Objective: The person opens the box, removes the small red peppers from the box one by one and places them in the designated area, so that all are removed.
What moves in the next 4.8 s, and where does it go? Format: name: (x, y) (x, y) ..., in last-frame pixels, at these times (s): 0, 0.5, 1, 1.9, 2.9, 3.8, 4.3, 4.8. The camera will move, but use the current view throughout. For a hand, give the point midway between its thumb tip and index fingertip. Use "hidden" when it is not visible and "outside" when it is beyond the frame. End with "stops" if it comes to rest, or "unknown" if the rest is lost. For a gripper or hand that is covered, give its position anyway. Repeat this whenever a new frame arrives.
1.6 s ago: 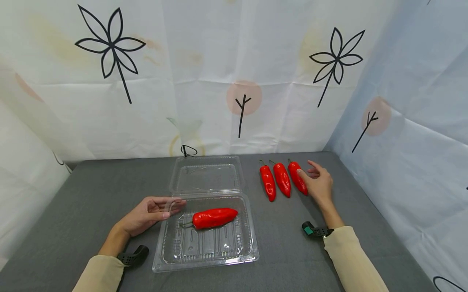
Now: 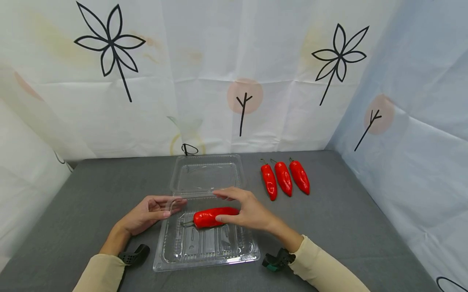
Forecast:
small red pepper: (216, 217) (216, 217) (215, 223) (213, 218) (240, 192) (282, 171) (304, 166) (317, 169)
right hand: (214, 207) (209, 218) (209, 227) (210, 222) (237, 194) (282, 171) (304, 165) (319, 169)

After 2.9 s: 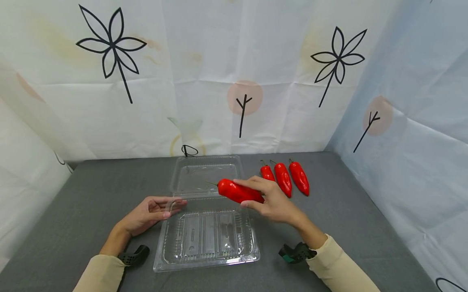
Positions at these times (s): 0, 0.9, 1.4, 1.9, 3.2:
small red pepper: (240, 192) (282, 172) (304, 167) (316, 170) (316, 175)
right hand: (237, 195) (281, 172) (303, 166) (318, 170) (319, 175)

